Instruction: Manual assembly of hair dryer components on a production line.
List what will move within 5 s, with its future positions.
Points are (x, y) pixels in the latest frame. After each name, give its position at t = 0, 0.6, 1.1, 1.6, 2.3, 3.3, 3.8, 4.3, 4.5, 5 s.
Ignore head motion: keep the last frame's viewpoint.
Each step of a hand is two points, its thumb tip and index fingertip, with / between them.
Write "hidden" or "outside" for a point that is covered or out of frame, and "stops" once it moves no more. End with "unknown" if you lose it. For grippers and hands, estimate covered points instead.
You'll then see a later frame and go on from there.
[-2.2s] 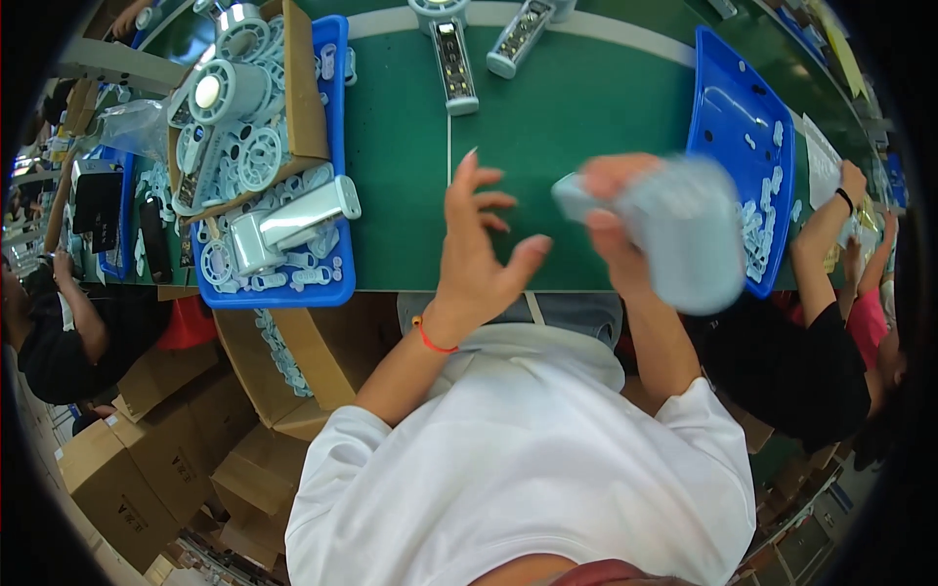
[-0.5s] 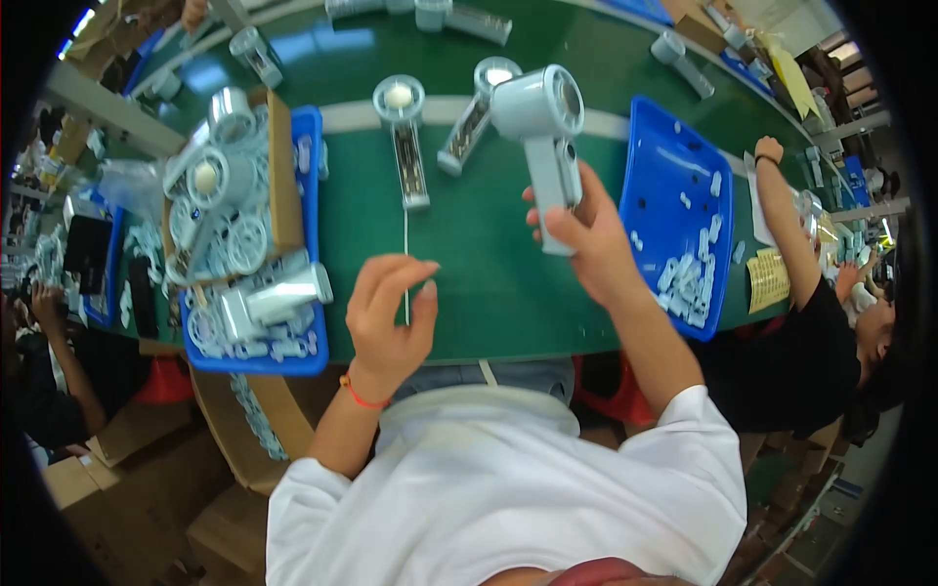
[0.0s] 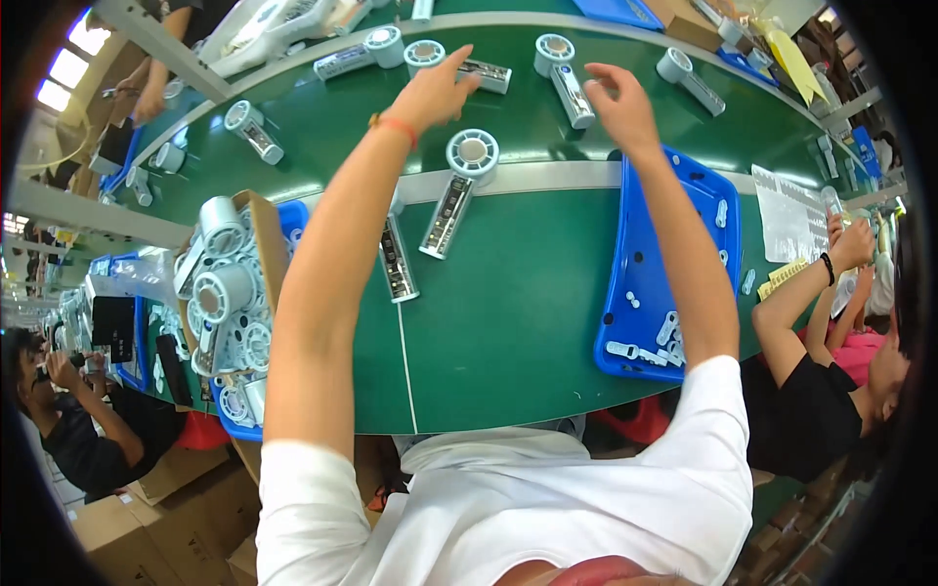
light blue handheld dryer body: (462, 69) (563, 190) (519, 224) stops
light blue handheld dryer body: (359, 54) (359, 54) (418, 41) (335, 134) (458, 324) (493, 325) (499, 335) (532, 370) (472, 342) (483, 347)
left hand: (474, 79)/(462, 57) (578, 261)/(555, 243) (406, 55)/(407, 37) (434, 19)/(415, 9) (474, 380)/(466, 329) (507, 381)/(472, 325) (507, 395)/(472, 322) (490, 424)/(497, 424) (502, 410)/(501, 388) (487, 376)/(488, 340)
right hand: (584, 87)/(589, 71) (677, 317)/(695, 289) (670, 334)/(663, 308) (553, 338)/(543, 314) (513, 380)/(505, 345) (504, 363)/(514, 352) (483, 386)/(486, 329) (496, 378)/(495, 351) (497, 372)/(477, 333) (507, 373)/(503, 337)

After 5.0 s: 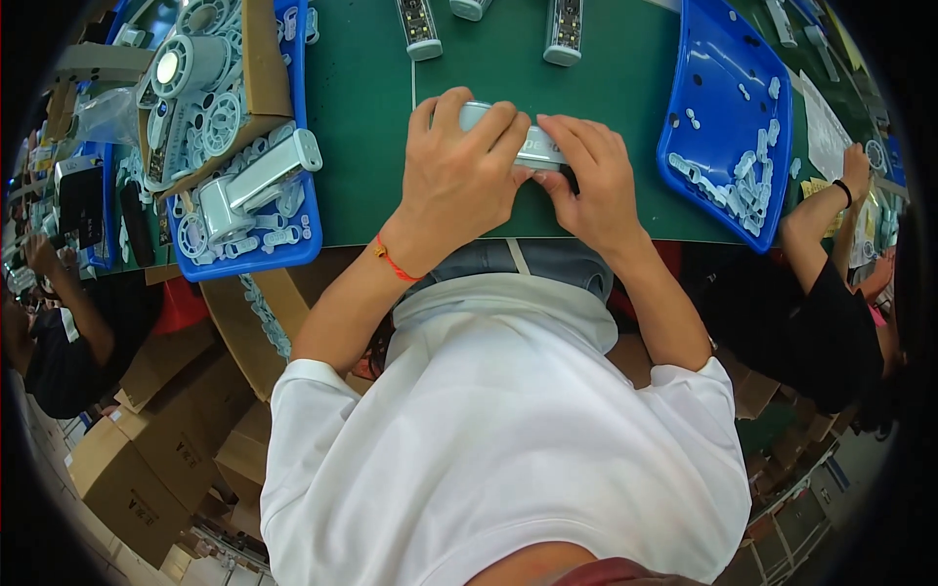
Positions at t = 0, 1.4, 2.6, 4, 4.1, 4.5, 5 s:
light blue handheld dryer body: (513, 141) (520, 146) outside outside stops
light blue handheld dryer body: hidden hidden outside outside (332, 16) (352, 38) (352, 38)
small light blue switch cover: hidden hidden hidden hidden hidden (693, 139) (649, 142)
left hand: (518, 173)/(526, 118) (516, 167)/(523, 127) outside outside/(310, 2) (368, 36)/(320, 39) outside outside
right hand: (542, 178)/(543, 122) (545, 177)/(541, 123) (682, 58)/(678, 32) (719, 175)/(721, 144) (704, 180)/(705, 148) (682, 159)/(688, 137) (580, 197)/(556, 171)

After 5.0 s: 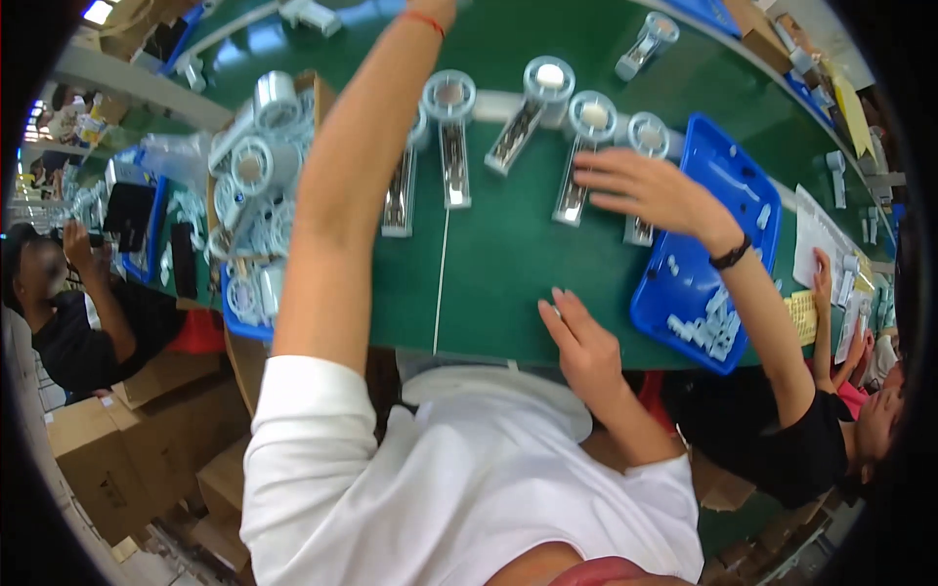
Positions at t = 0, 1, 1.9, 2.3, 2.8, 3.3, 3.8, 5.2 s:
light blue handheld dryer body: (451, 65) (464, 274) (515, 273) (517, 273) (514, 267) (536, 278) (590, 282) (519, 266)
small light blue switch cover: (631, 285) (545, 293) (527, 309) (520, 310) (520, 305) (542, 314) hidden hidden
left hand: outside (484, 313)/(475, 271) (534, 337)/(496, 257) (523, 329)/(496, 266) (521, 328)/(500, 266) (534, 339)/(500, 256) (513, 342)/(521, 333) (524, 309)/(503, 243)
right hand: (566, 329)/(549, 309) (547, 312)/(549, 288) (531, 309)/(538, 289) (523, 306)/(537, 296) (522, 305)/(536, 300) (504, 315)/(517, 261) (533, 281)/(538, 264) (549, 312)/(560, 265)

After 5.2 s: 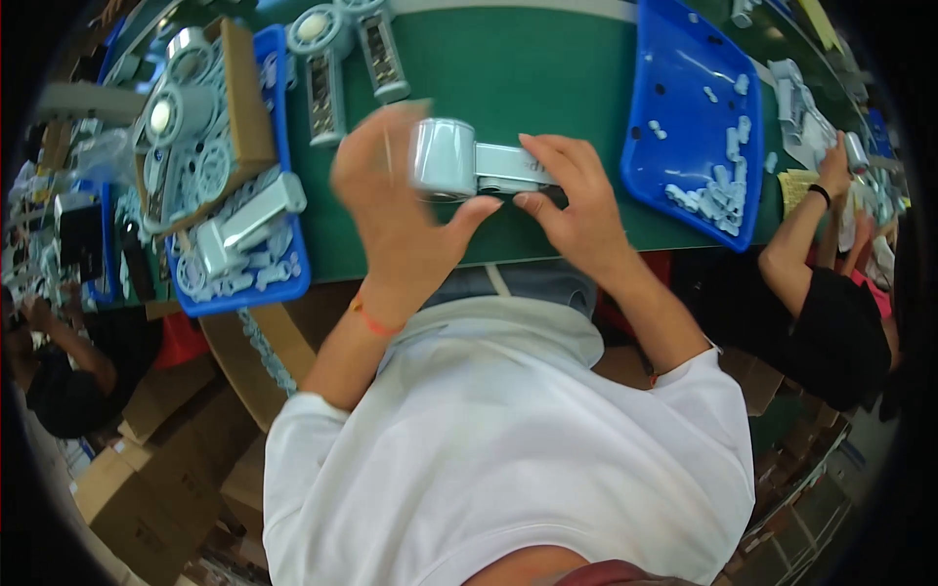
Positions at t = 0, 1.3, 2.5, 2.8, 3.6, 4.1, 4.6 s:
light blue handheld dryer body: (476, 163) outside hidden hidden hidden hidden hidden
light blue handheld dryer body: hidden outside (454, 148) (476, 144) (489, 151) (484, 149) (495, 147)
left hand: (486, 191)/(440, 115) outside (497, 217)/(452, 134) (520, 228)/(456, 131) (503, 220)/(460, 141) (512, 221)/(466, 140) (527, 231)/(471, 140)
right hand: (521, 199)/(519, 137) (517, 203)/(509, 179) (504, 205)/(502, 168) (504, 200)/(508, 169) (499, 189)/(516, 179) (500, 186)/(516, 178) (509, 188)/(520, 177)

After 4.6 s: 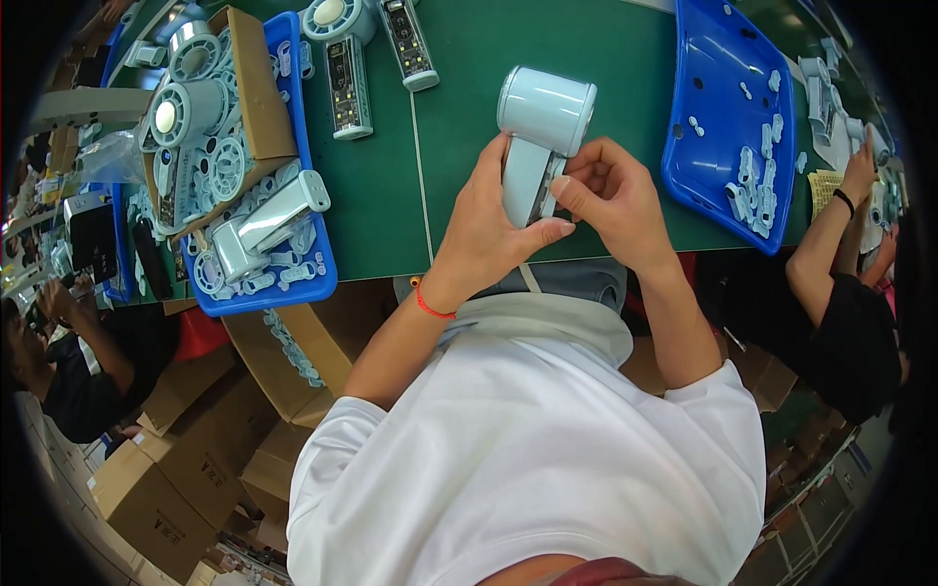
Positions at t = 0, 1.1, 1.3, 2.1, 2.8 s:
right hand: (552, 183)/(563, 171) (557, 185)/(568, 167) (560, 176)/(570, 167) (549, 170)/(558, 172) (573, 179)/(567, 169)

